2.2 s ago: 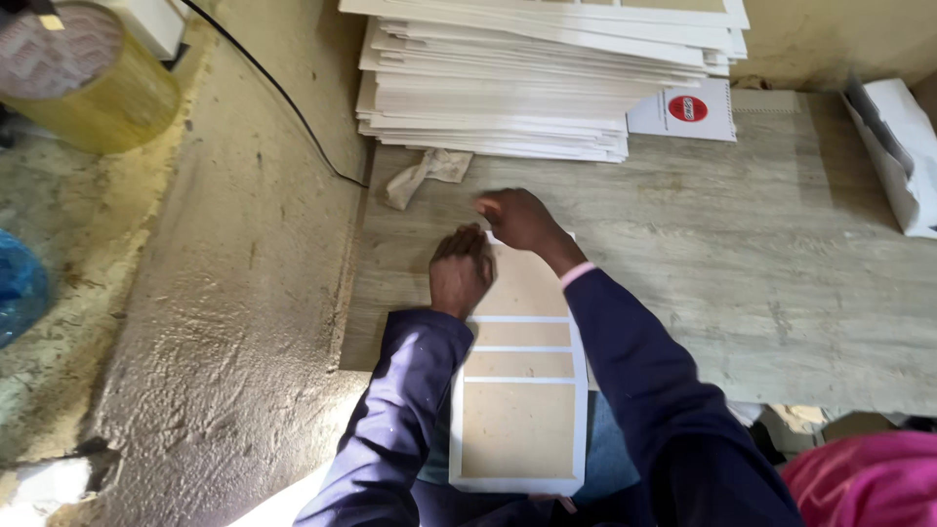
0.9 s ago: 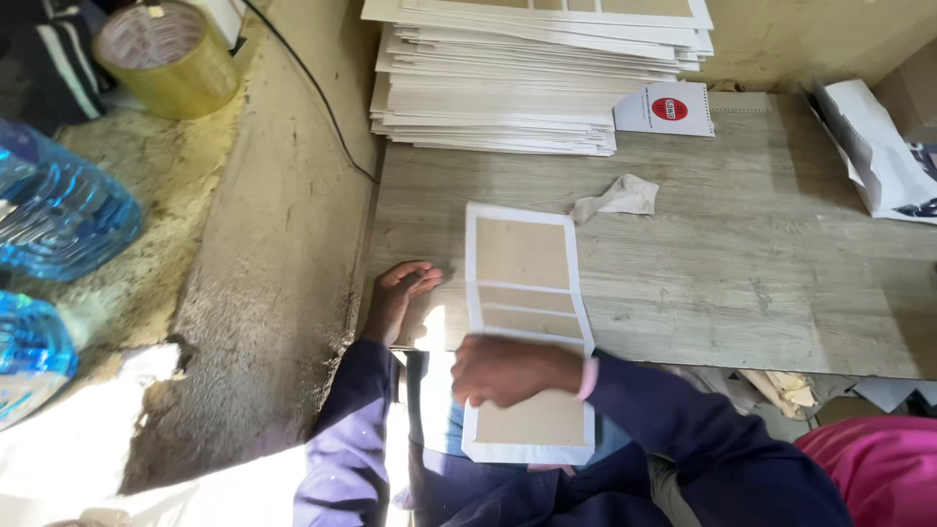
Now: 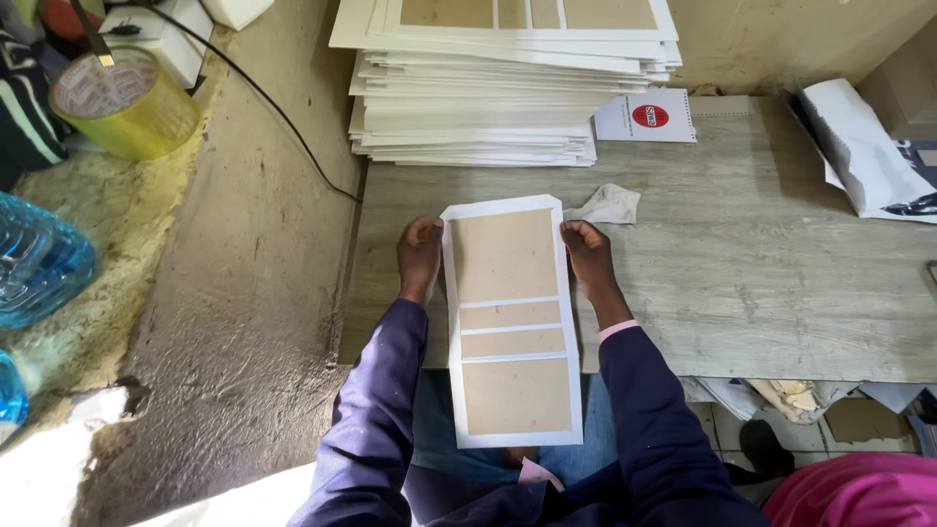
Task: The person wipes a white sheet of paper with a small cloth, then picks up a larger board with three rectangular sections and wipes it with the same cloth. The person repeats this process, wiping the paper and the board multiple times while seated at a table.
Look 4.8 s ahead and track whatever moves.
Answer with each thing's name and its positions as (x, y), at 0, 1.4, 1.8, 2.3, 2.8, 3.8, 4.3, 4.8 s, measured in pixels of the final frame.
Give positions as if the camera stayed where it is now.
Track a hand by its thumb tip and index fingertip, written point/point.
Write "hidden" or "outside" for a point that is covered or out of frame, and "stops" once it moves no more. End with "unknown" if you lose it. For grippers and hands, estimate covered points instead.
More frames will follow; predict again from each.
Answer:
left hand: (439, 221)/(435, 217) (435, 239)/(434, 232) (423, 243)/(428, 230) (428, 245)/(434, 237) (422, 251)/(431, 246) (444, 247)/(450, 240) (459, 254)/(464, 240) (464, 256)/(473, 239)
right hand: (563, 227)/(557, 230) (558, 216)/(552, 226) (560, 213)/(554, 217) (560, 214)/(556, 220) (564, 218)/(559, 223) (460, 254)/(468, 231) (476, 256)/(488, 241) (563, 209)/(558, 197)

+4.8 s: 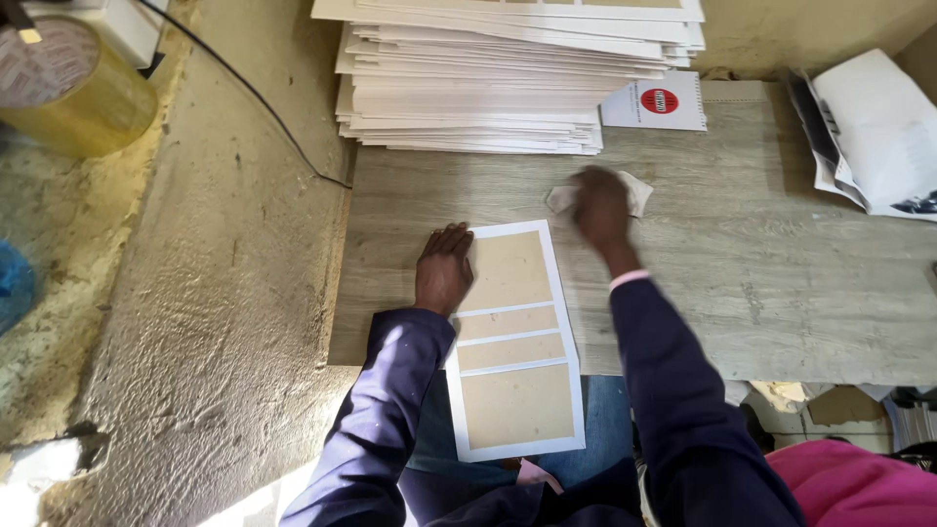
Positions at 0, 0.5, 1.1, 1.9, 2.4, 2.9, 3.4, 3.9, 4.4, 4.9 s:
white paper-covered board with brown panels: (511, 337) (508, 336) (508, 341) (448, 193) (497, 270) (495, 270) (496, 265) (495, 268) (495, 271) (492, 276)
small white cloth: (627, 193) (466, 227) (609, 245) (613, 253) (569, 275) (502, 237) (499, 287) (504, 297) (524, 250) (517, 236)
left hand: (462, 254)/(471, 236) (460, 261)/(470, 251) (431, 356)/(425, 401) (449, 240)/(443, 187) (480, 261)/(441, 237) (483, 259)/(458, 228) (475, 258)/(459, 230) (472, 256)/(458, 230) (473, 259)/(458, 230) (459, 268)/(456, 238)
right hand: (565, 203)/(561, 190) (466, 226)/(469, 226) (623, 253)/(624, 258) (618, 256)/(624, 253) (582, 277)/(582, 274) (508, 256)/(509, 257) (498, 298)/(500, 297) (504, 313)/(502, 313) (519, 263)/(521, 267) (511, 204)/(510, 206)

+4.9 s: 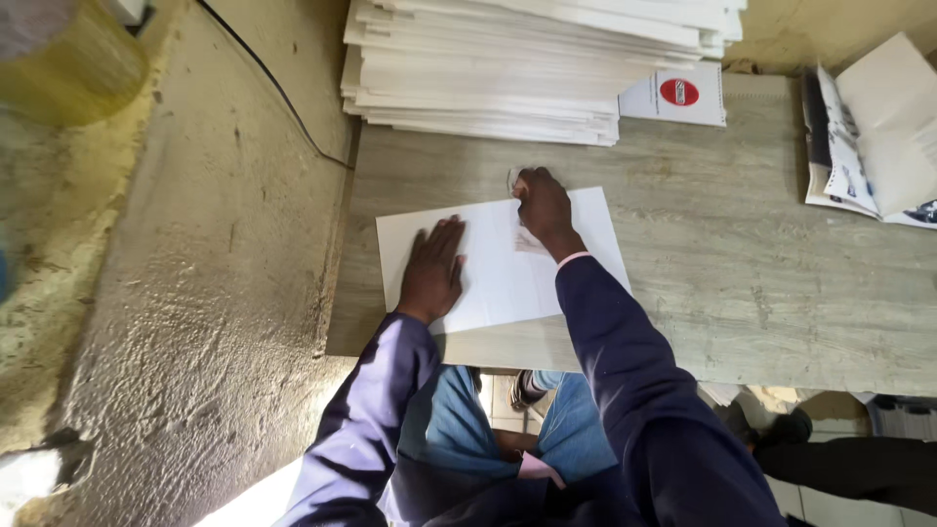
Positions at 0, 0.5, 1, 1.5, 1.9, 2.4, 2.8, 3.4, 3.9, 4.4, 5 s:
small white cloth: (526, 222) (482, 263) (517, 292) (599, 260) (589, 237) (599, 318) (577, 318) (570, 300) (614, 312) (572, 253) (453, 244)
left hand: (466, 254)/(464, 222) (458, 254)/(448, 222) (458, 254)/(448, 223) (463, 257)/(448, 226) (464, 257)/(449, 227) (465, 255)/(449, 226) (472, 260)/(453, 232) (525, 280)/(506, 245) (525, 280)/(505, 244) (529, 293)/(527, 262) (530, 297)/(519, 259)
right hand: (522, 189)/(521, 192) (484, 274)/(484, 275) (521, 295)/(520, 294) (598, 221)/(604, 222) (602, 196)/(611, 192) (608, 265)/(613, 269) (569, 271)/(574, 271) (563, 242)/(564, 244) (617, 266)/(624, 270) (545, 206)/(551, 200) (427, 225)/(427, 215)

